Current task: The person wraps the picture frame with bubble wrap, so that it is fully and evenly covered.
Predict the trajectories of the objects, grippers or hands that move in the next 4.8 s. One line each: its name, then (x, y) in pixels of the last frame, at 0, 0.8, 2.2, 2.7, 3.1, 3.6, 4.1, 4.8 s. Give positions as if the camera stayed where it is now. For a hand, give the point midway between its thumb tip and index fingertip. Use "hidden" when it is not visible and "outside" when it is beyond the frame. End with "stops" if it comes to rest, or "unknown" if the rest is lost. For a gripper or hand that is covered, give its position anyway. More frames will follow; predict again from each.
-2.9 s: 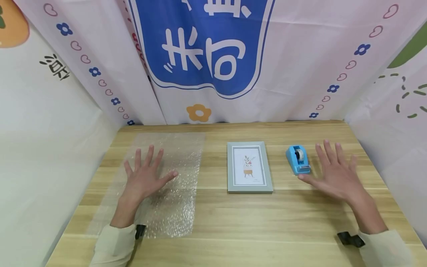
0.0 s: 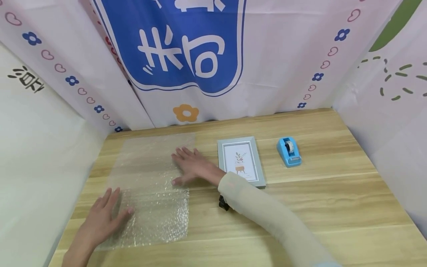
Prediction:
left hand: (119, 198) (123, 202) (119, 193) (115, 197) (116, 196) (114, 196) (128, 178) (185, 164)
right hand: (166, 168) (173, 169) (180, 177) (183, 182) (183, 185) (179, 187) (191, 170) (234, 155)

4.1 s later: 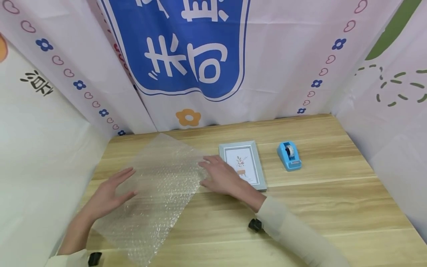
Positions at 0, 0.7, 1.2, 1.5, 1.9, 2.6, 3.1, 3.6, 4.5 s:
gray-blue picture frame: (242, 166) (242, 166) (242, 166) (242, 166) (242, 166) (241, 167) (241, 168) (239, 166) (230, 160)
left hand: (132, 180) (189, 166) (207, 163) (211, 161) (213, 162) (217, 172) (218, 172) (214, 165) (204, 159)
right hand: (194, 172) (236, 158) (248, 155) (251, 156) (253, 158) (251, 162) (251, 162) (250, 161) (244, 156)

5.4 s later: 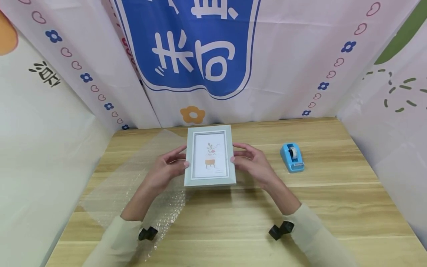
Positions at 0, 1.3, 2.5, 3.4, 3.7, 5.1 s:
gray-blue picture frame: (209, 155) (162, 161) (152, 168) (155, 173) stops
left hand: (182, 154) (135, 159) (129, 166) (132, 171) (132, 171) (123, 180)
right hand: (226, 151) (178, 157) (167, 166) (167, 172) (168, 173) (182, 168)

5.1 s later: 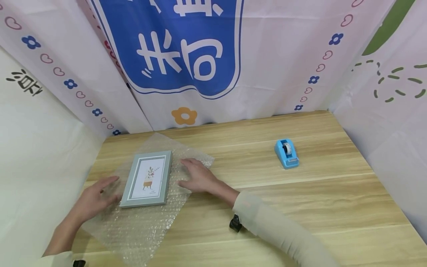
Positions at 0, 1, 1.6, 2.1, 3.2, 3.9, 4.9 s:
clear bubble wrap sheet: (143, 193) (152, 191) (165, 190) (177, 187) (203, 185) (209, 184) (209, 184)
gray-blue picture frame: (148, 178) (155, 177) (167, 174) (179, 172) (204, 169) (211, 169) (210, 169)
left hand: (115, 187) (125, 189) (138, 187) (149, 184) (173, 182) (180, 182) (179, 177)
right hand: (175, 171) (187, 177) (199, 175) (210, 173) (234, 170) (241, 169) (238, 167)

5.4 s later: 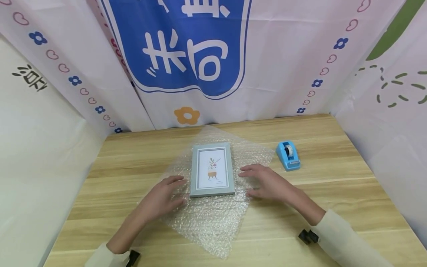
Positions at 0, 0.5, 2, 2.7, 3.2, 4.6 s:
clear bubble wrap sheet: (211, 184) (211, 184) (211, 184) (211, 178) (210, 177) (211, 174)
left hand: (180, 189) (177, 209) (173, 206) (172, 197) (179, 189) (184, 174)
right hand: (236, 185) (235, 203) (233, 202) (228, 201) (227, 189) (223, 168)

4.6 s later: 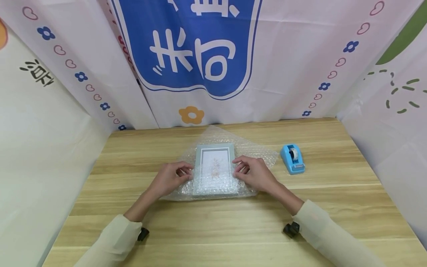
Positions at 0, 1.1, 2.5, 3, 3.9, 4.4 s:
left hand: (187, 174) (200, 180) stops
right hand: (227, 169) (221, 175) (216, 180) (217, 179) (220, 136) (217, 131)

